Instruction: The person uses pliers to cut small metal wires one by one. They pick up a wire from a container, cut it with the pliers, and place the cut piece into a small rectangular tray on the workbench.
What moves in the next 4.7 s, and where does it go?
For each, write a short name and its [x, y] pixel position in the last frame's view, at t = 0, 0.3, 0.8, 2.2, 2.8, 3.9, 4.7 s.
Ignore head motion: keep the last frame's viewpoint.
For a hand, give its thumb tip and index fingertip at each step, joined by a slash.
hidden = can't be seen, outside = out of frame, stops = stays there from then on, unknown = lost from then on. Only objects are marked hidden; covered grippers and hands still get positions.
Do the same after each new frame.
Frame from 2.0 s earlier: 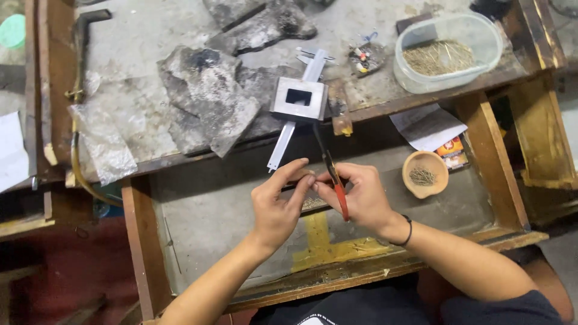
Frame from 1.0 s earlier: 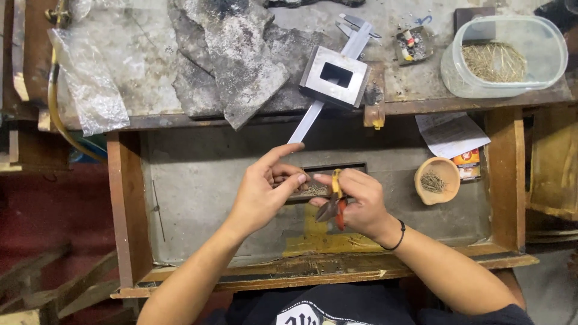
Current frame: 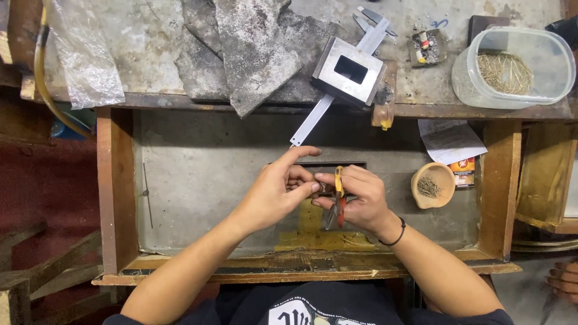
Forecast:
red and yellow handled cutting pliers: [337, 204] [333, 206] [331, 207] [347, 168] [358, 162] [369, 151] [367, 151]
small bunch of thin metal wires: [321, 186] [320, 186] [322, 187] [324, 188] [326, 183] [289, 156] [291, 154]
left hand: [316, 187]/[320, 151] [315, 185]/[317, 143] [318, 185]/[316, 140] [324, 192]/[324, 189] [324, 188]/[322, 188] [288, 163]/[281, 168] [289, 159]/[283, 164]
right hand: [313, 197]/[318, 177] [314, 195]/[318, 176] [312, 195]/[317, 176] [325, 186]/[328, 187] [330, 176]/[331, 178] [340, 165]/[338, 166] [338, 169]/[337, 168]

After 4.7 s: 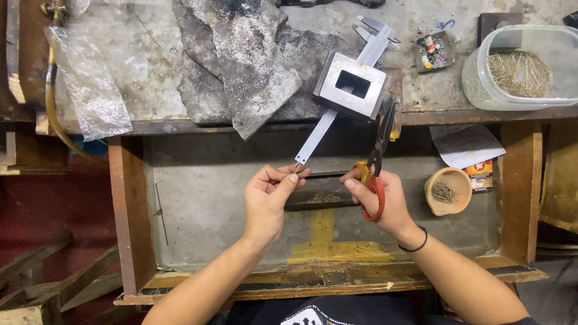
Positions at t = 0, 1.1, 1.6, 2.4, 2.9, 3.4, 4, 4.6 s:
red and yellow handled cutting pliers: [376, 162] [370, 172] [355, 207] [347, 203] [343, 198] [340, 197] [345, 206] [354, 219]
small bunch of thin metal wires: [297, 171] [296, 170] [296, 170] [295, 170] [295, 169] [295, 170] [302, 179] [317, 195]
left hand: [296, 175]/[290, 180] [295, 173]/[290, 177] [295, 174]/[291, 177] [296, 173]/[291, 176] [296, 174]/[290, 176] [297, 174]/[291, 176] [304, 182]/[299, 186] [321, 197]/[314, 202]
right hand: [346, 182]/[345, 181] [360, 196]/[380, 187] [350, 226]/[367, 222] [341, 218]/[362, 215] [336, 214]/[358, 212] [333, 213]/[356, 211] [340, 224]/[363, 224] [349, 234]/[371, 239]

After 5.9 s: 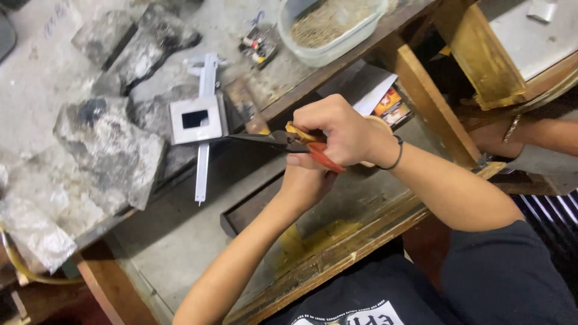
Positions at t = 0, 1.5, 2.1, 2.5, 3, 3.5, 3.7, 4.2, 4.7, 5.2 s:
red and yellow handled cutting pliers: [291, 143] [299, 189] [297, 186] [297, 188] [298, 188] [314, 184] [308, 161] [253, 213] [254, 209] [259, 216]
small bunch of thin metal wires: hidden hidden hidden hidden hidden hidden [249, 190] [236, 220] [244, 221] [247, 214]
left hand: [338, 162]/[332, 158] [304, 26]/[308, 27] [311, 7]/[321, 12] [313, 0]/[331, 11] outside/[329, 1] [269, 75]/[275, 63] [240, 197]/[237, 187] [236, 222]/[231, 215] [249, 223]/[248, 214] [244, 219]/[246, 210]
right hand: [284, 156]/[315, 145] [316, 189]/[331, 175] [315, 187]/[329, 174] [313, 189]/[330, 175] [313, 190]/[331, 175] [325, 187]/[351, 168] [292, 196]/[305, 183] [236, 226]/[230, 216] [240, 220]/[237, 215] [253, 219]/[236, 202]

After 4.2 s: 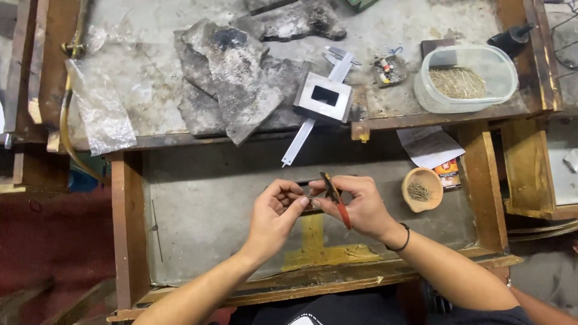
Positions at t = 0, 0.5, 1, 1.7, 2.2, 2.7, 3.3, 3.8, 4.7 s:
red and yellow handled cutting pliers: [335, 197] [328, 195] [319, 204] [310, 211] [309, 210] [308, 211] [321, 184] [327, 179] [326, 178]
left hand: [304, 198]/[300, 190] [306, 205]/[306, 198] [301, 200]/[302, 194] [304, 200]/[304, 194] [305, 202]/[304, 196] [305, 201]/[304, 196] [304, 205]/[306, 200] [306, 204]/[305, 203] [306, 203]/[302, 205]
right hand: [312, 201]/[313, 190] [307, 198]/[308, 193] [308, 204]/[305, 182] [301, 214]/[302, 188] [303, 209]/[304, 187] [302, 207]/[307, 195] [305, 198]/[307, 196] [313, 195]/[314, 197] [313, 191]/[314, 193]

